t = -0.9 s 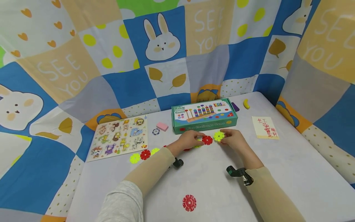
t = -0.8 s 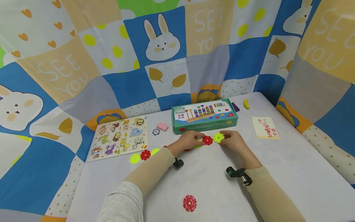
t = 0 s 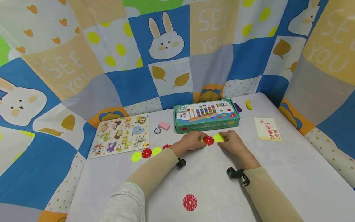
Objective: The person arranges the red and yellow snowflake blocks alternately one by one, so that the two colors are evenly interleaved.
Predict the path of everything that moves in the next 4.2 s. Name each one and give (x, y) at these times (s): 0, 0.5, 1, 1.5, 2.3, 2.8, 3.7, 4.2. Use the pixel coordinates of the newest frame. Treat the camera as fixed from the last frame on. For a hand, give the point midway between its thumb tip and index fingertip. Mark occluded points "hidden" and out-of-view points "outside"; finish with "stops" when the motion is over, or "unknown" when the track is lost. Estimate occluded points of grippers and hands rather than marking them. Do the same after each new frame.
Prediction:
red snowflake block: (190, 202) (190, 202) (190, 202) (190, 202) (190, 203) (190, 200) (219, 146) (229, 135)
left hand: (209, 142) (217, 139) stops
right hand: (220, 139) (222, 138) (222, 140) (207, 163) (191, 205) (191, 200) (221, 145) (232, 132)

